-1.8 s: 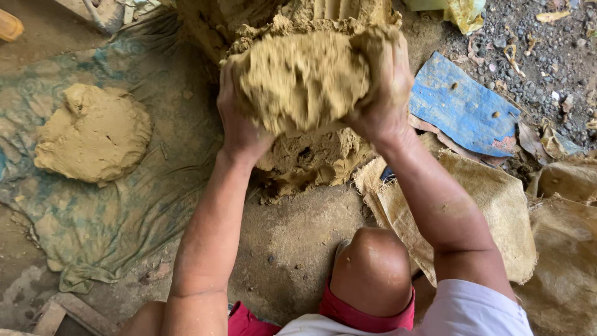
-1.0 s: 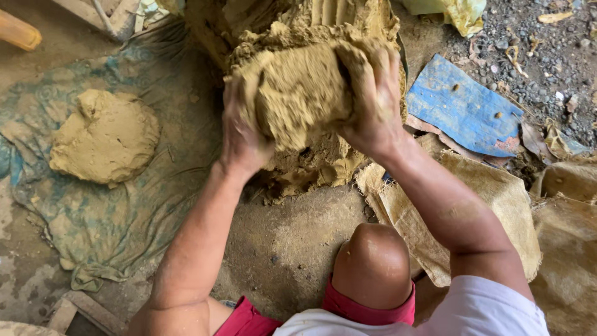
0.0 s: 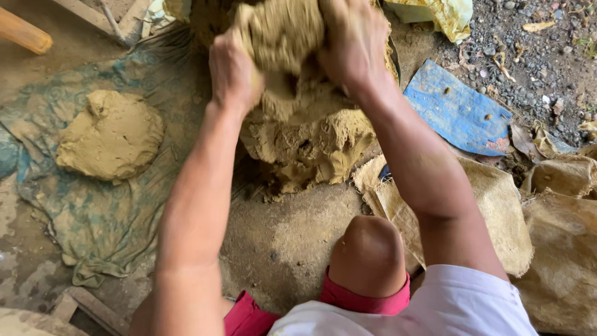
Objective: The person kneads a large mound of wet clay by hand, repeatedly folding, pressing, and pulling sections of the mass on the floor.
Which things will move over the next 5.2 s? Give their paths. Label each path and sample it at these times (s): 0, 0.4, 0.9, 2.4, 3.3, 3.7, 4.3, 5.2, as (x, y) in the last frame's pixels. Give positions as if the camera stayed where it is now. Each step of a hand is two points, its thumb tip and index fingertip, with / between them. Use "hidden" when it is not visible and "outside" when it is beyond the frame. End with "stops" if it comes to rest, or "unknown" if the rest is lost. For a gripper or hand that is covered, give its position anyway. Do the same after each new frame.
hunk of wet ochre clay: (287, 42) (304, 142) (292, 62) (303, 73) (297, 65) (298, 66) (305, 71) (295, 103)
left hand: (246, 57)/(252, 18) (278, 172)/(267, 85) (290, 106)/(253, 37) (242, 58)/(249, 60) (271, 69)/(248, 57) (275, 72)/(254, 55) (271, 79)/(245, 58) (301, 150)/(267, 89)
right hand: (327, 48)/(324, 11) (318, 177)/(327, 105) (305, 38)/(326, 7) (305, 132)/(308, 111) (305, 117)/(307, 90) (297, 112)/(308, 95) (360, 165)/(379, 167) (310, 134)/(304, 63)

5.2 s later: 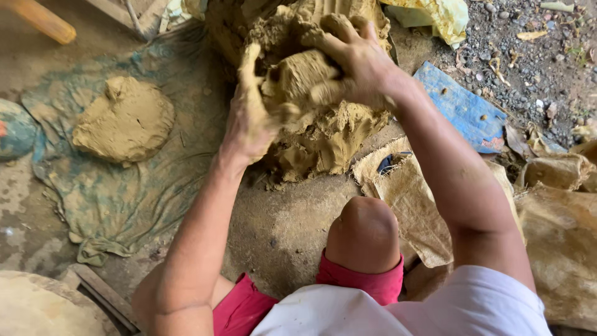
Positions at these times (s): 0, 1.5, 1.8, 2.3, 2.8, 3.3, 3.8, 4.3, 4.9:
hunk of wet ochre clay: (300, 77) (319, 46) (310, 75) (315, 87) (295, 60) (291, 65) (288, 61) (315, 76) (303, 84)
left hand: (305, 122)/(276, 60) (269, 37)/(275, 33) (292, 87)/(271, 19) (305, 55)/(313, 40) (300, 81)/(239, 26) (280, 84)/(239, 46) (258, 76)/(238, 52) (273, 48)/(257, 26) (266, 117)/(235, 87)
right hand: (313, 105)/(308, 41) (341, 47)/(347, 26) (329, 107)/(342, 58) (323, 95)/(333, 47) (339, 43)/(336, 29) (341, 42)/(337, 27) (334, 39)/(336, 27) (364, 135)/(397, 92) (356, 77)/(344, 74)

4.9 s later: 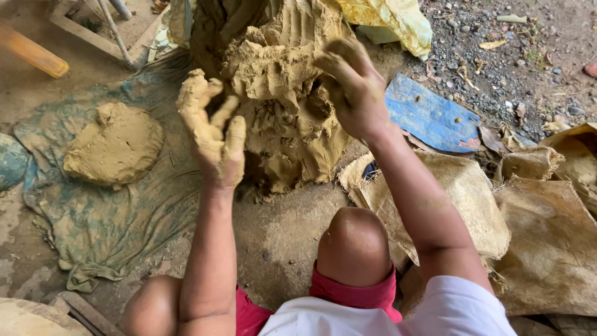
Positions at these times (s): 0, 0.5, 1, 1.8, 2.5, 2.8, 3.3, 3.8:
hunk of wet ochre clay: (280, 84) (271, 92) (276, 87) (279, 83) (279, 83) (281, 95) (271, 56) (289, 104)
left hand: (245, 115)/(214, 86) (272, 135)/(229, 98) (258, 130)/(235, 97) (228, 126)/(213, 99) (224, 47)/(195, 26) (281, 125)/(257, 74) (248, 67)/(242, 56) (277, 136)/(236, 60)
right hand: (329, 76)/(317, 73) (300, 99)/(293, 80) (306, 82)/(295, 68) (379, 12)/(354, 2) (442, 57)/(451, 28) (286, 122)/(295, 45) (303, 56)/(301, 20) (306, 136)/(308, 73)

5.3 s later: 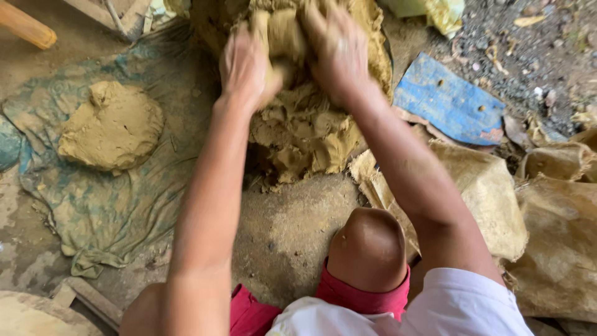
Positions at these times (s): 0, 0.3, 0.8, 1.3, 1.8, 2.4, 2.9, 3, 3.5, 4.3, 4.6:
hunk of wet ochre clay: (287, 45) (312, 111) (303, 52) (294, 85) (294, 76) (284, 70) (288, 68) (287, 65) (281, 61) (284, 65) (283, 58)
left hand: (275, 62)/(262, 31) (306, 118)/(303, 69) (265, 29)/(273, 12) (285, 113)/(232, 71) (239, 93)/(237, 64) (297, 113)/(238, 93) (254, 103)/(228, 69) (267, 112)/(228, 72) (289, 114)/(244, 100) (262, 112)/(232, 79) (294, 123)/(220, 92)
right hand: (314, 50)/(307, 8) (335, 139)/(340, 91) (338, 57)/(335, 27) (335, 117)/(366, 59) (338, 122)/(356, 64) (325, 77)/(332, 44) (320, 99)/(340, 74) (329, 78)/(342, 66) (332, 64)/(346, 14) (339, 62)/(353, 33) (335, 68)/(343, 49)

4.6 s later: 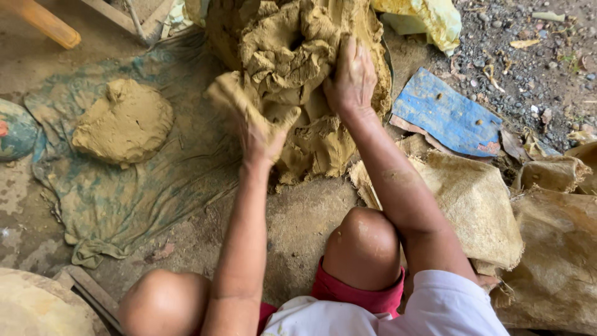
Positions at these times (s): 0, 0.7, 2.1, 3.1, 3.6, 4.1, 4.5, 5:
hunk of wet ochre clay: (291, 51) (300, 28) (306, 33) (304, 40) (312, 50) stops
left hand: (299, 112)/(230, 76) (298, 50)/(258, 20) (281, 42)/(256, 27) (285, 41)/(254, 23) (280, 45)/(251, 21) stops
right hand: (341, 63)/(349, 44) (332, 38)/(331, 5) (322, 50)/(331, 39) (329, 84)/(331, 72) (387, 75)/(401, 80) (423, 86)/(420, 75) (495, 97)/(484, 89) (442, 59)/(442, 50)

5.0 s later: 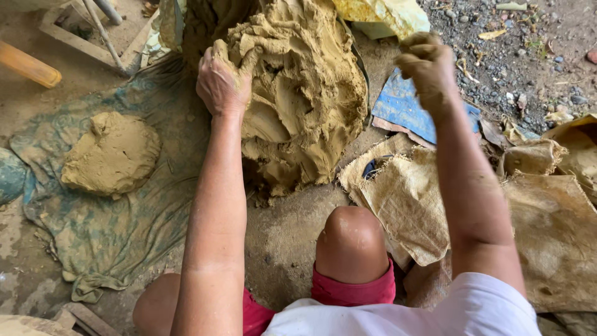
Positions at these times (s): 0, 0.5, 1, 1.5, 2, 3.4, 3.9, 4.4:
hunk of wet ochre clay: (285, 63) (285, 62) (286, 63) (288, 62) (283, 68) (262, 125) (86, 113) (113, 149)
left hand: (251, 59)/(222, 46) (241, 65)/(224, 54) (246, 65)/(223, 54) (247, 67)/(223, 53) (251, 62)/(219, 58) (208, 150)/(196, 116) unknown
right hand: (402, 57)/(401, 48) (323, 58)/(315, 53) (373, 50)/(368, 49) (444, 96)/(435, 61) (399, 90)/(405, 75) (270, 129)/(277, 90) (148, 113)/(126, 96) (187, 102)/(182, 96)

